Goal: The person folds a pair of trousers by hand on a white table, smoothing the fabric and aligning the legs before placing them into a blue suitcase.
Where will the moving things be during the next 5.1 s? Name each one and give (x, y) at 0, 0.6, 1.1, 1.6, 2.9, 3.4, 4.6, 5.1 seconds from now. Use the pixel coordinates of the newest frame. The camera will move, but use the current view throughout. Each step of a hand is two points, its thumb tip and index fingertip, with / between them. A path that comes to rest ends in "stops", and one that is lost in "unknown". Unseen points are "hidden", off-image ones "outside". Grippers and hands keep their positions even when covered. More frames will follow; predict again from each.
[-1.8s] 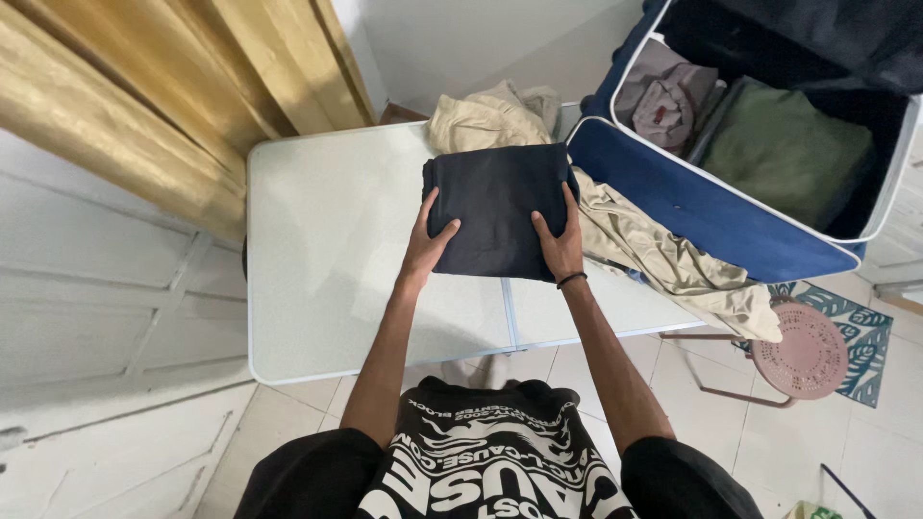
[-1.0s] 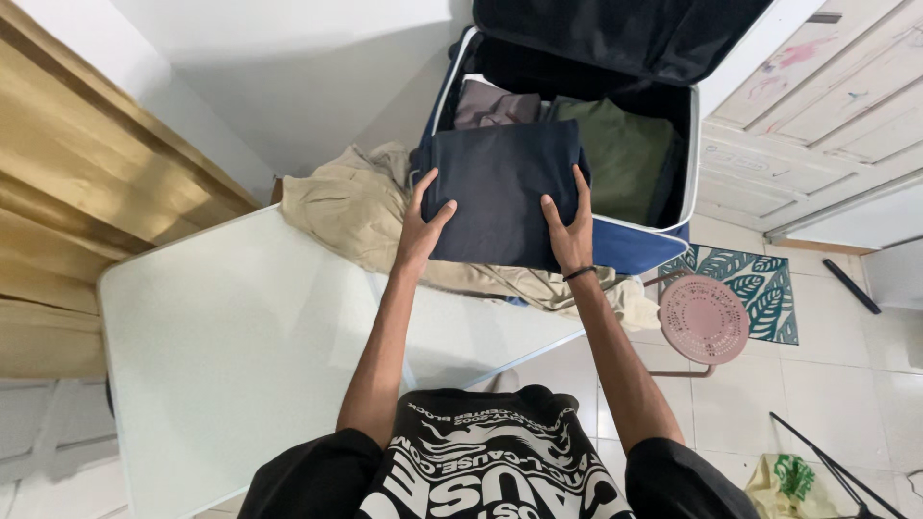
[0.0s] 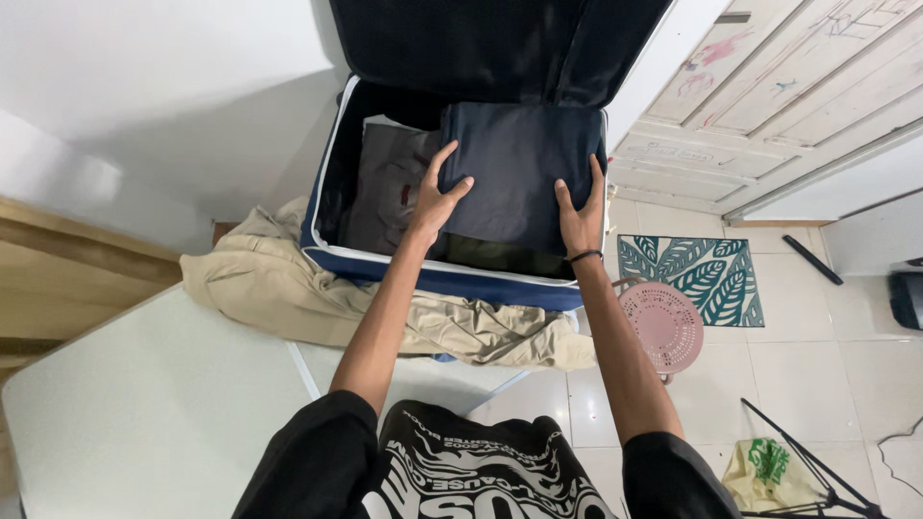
folded dark navy trousers: (521, 173) (516, 173) (521, 159) (520, 163) (520, 173) (517, 171) (521, 194) (521, 194)
left hand: (472, 183)/(458, 145) (500, 180)/(490, 142) (517, 181)/(509, 145) (520, 170)/(508, 136) (509, 161)/(498, 129) (495, 170)/(481, 139) (467, 187)/(449, 164) (415, 213)/(405, 210)
right hand: (558, 184)/(594, 156) (529, 167)/(545, 134) (531, 168)/(550, 139) (530, 171)/(549, 139) (524, 161)/(542, 137) (529, 160)/(542, 139) (515, 183)/(535, 156) (507, 192)/(525, 164)

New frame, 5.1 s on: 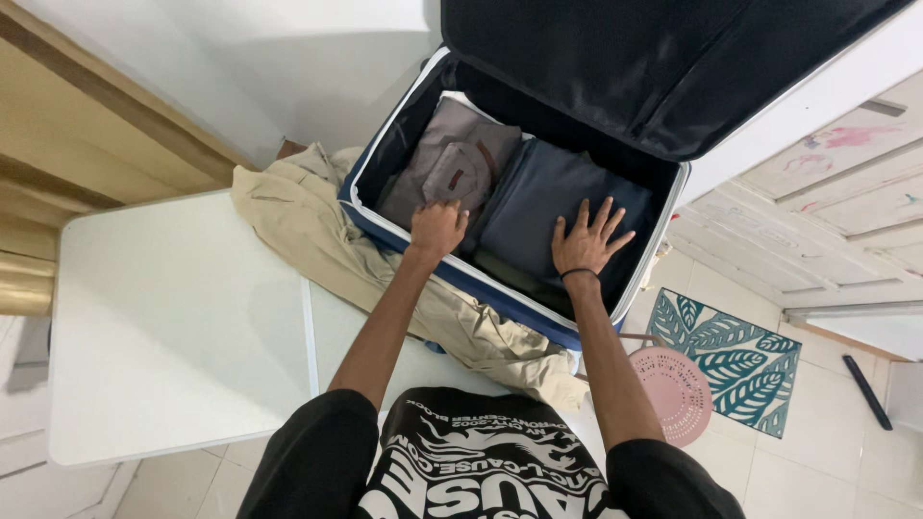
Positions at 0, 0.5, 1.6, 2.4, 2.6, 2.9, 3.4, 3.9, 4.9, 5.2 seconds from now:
khaki trousers: (361, 267) (361, 267) (361, 267) (324, 264) (331, 263) (337, 270) (321, 301) (296, 320) (233, 406) (187, 414)
left hand: (466, 213)/(457, 207) (369, 239)/(350, 213) (247, 276)/(235, 256) (269, 289)/(269, 278) (270, 296)/(270, 285) (270, 312)/(270, 301) (281, 318)/(285, 308) (300, 329)/(299, 319) (74, 420)/(100, 399) (32, 446)/(67, 424)
right hand: (560, 221)/(588, 200) (452, 233)/(456, 214) (345, 271)/(344, 250) (351, 257)/(354, 244) (351, 257)/(355, 239) (359, 256)/(360, 235) (328, 293)/(329, 286) (296, 365)/(293, 358) (246, 326)/(269, 301) (209, 301)/(205, 276)

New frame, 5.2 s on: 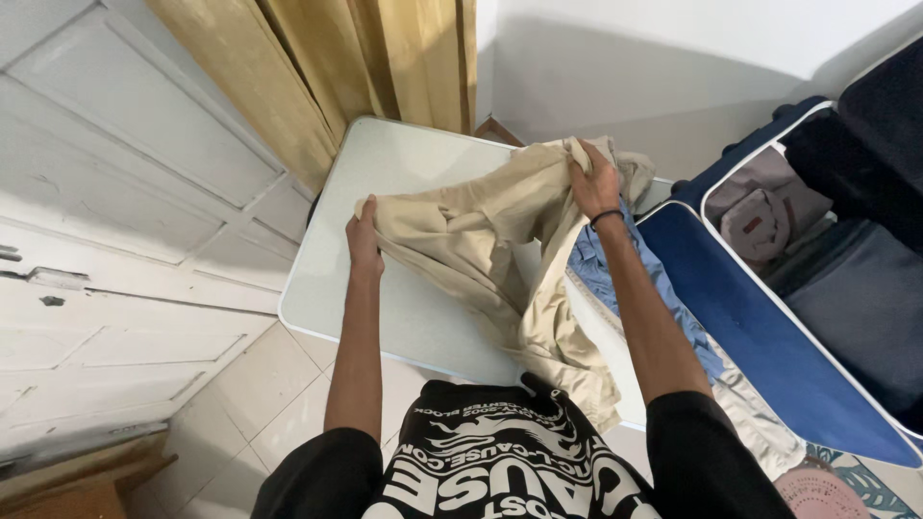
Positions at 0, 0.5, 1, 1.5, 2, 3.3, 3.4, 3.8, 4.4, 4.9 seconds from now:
khaki trousers: (483, 238) (434, 201) (429, 199) (432, 198) (433, 211) (439, 227) (439, 228) (443, 226) (458, 219) (460, 222)
left hand: (370, 199)/(379, 201) (341, 196)/(340, 189) (373, 227)/(348, 232) (413, 242)/(421, 253) (435, 272)/(437, 274) (471, 321)/(474, 327) (483, 317)/(492, 327) (501, 313)/(518, 318) (518, 347)/(527, 346) (490, 338)/(478, 318)
right hand: (571, 156)/(578, 137) (515, 157)/(530, 124) (467, 266)/(496, 238) (470, 275)/(487, 252) (477, 288)/(492, 264) (531, 269)/(538, 258) (524, 271)/(531, 259) (508, 294)/(523, 273) (579, 316)/(593, 304) (538, 337)/(560, 316)

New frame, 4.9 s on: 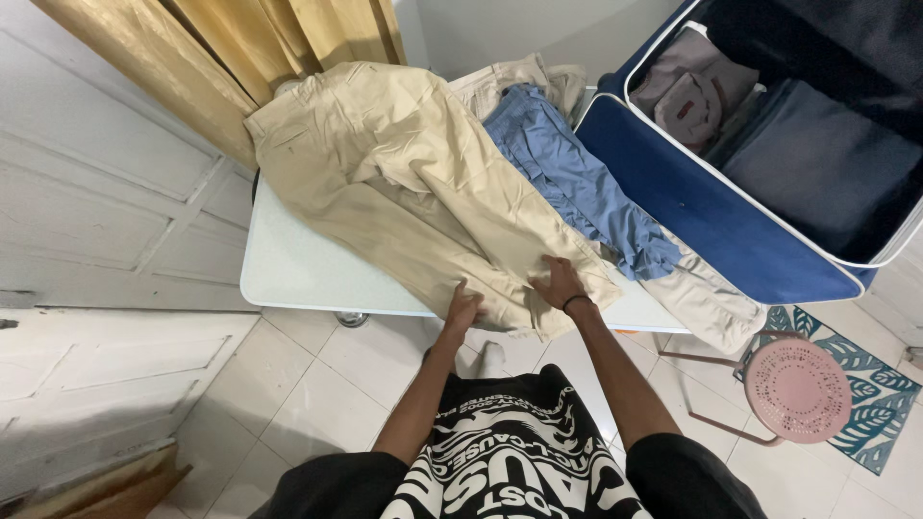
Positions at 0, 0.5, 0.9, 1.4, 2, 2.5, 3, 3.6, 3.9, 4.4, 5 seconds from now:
khaki trousers: (418, 187) (410, 190) (398, 193) (415, 191) (415, 187) (411, 195) (407, 196) (402, 200) (404, 204) (396, 210) (392, 206)
left hand: (481, 296)/(465, 279) (463, 300)/(456, 300) (415, 263)/(410, 247) (401, 216)/(401, 184) (381, 171)/(385, 175) (381, 190)/(386, 200) (367, 208)/(352, 193) (364, 250)/(355, 220) (362, 262)/(353, 232) (353, 275)/(346, 243) (340, 187)/(337, 172)
right hand: (529, 280)/(545, 253) (533, 278)/(549, 264) (479, 245)/(490, 224) (455, 218)/(457, 203) (470, 202)/(474, 202) (450, 224)/(464, 207) (446, 238)/(462, 219) (430, 238)/(447, 214) (431, 248)/(448, 223) (436, 252)/(447, 234) (423, 192)/(433, 175)

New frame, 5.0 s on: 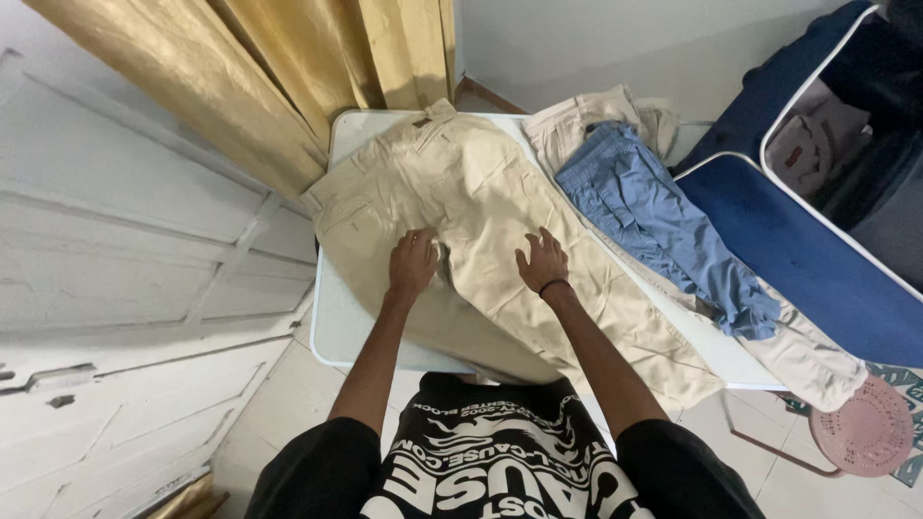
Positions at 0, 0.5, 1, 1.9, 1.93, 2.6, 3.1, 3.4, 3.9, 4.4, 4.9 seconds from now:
khaki trousers: (473, 257) (473, 257) (470, 249) (477, 256) (476, 258) (474, 280) (469, 283) (455, 274) (456, 272) (464, 264) (468, 260)
left hand: (434, 249)/(430, 231) (436, 149)/(431, 131) (442, 109)/(432, 103) (468, 154)/(468, 129) (468, 156)/(467, 130) (478, 197)/(474, 169) (468, 226)/(468, 196) (515, 291)/(522, 260) (515, 297)/(521, 267) (540, 323)/(553, 295) (543, 321)/(554, 288)
right hand: (517, 255)/(527, 235) (500, 172)/(510, 154) (500, 140)/(509, 138) (498, 153)/(510, 132) (496, 159)/(509, 137) (507, 221)/(528, 196) (551, 275)/(573, 254) (544, 295)/(573, 280) (568, 321)/(591, 303) (607, 348)/(631, 332) (639, 363)/(653, 343)

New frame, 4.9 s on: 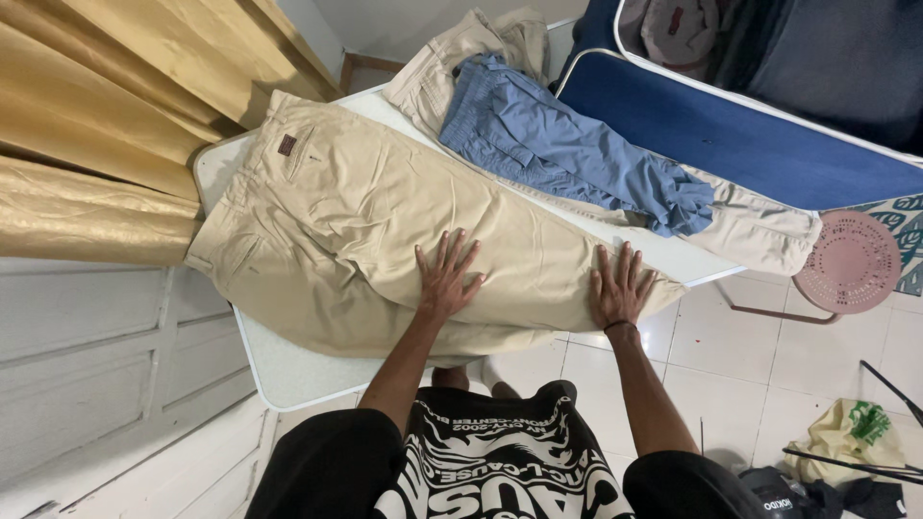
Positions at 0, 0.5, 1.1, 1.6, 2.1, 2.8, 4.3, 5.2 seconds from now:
left hand: (483, 277)/(478, 241) (472, 241)/(463, 208) (399, 189)/(383, 154) (385, 159)/(370, 126) (405, 168)/(395, 134) (397, 155)/(383, 121) (461, 216)/(459, 183) (504, 259)/(505, 227)
right hand: (596, 274)/(604, 247) (510, 251)/(521, 218) (503, 248)/(518, 228) (416, 202)/(416, 163) (449, 202)/(461, 168) (467, 207)/(478, 176) (583, 268)/(599, 241) (679, 277)/(678, 290)

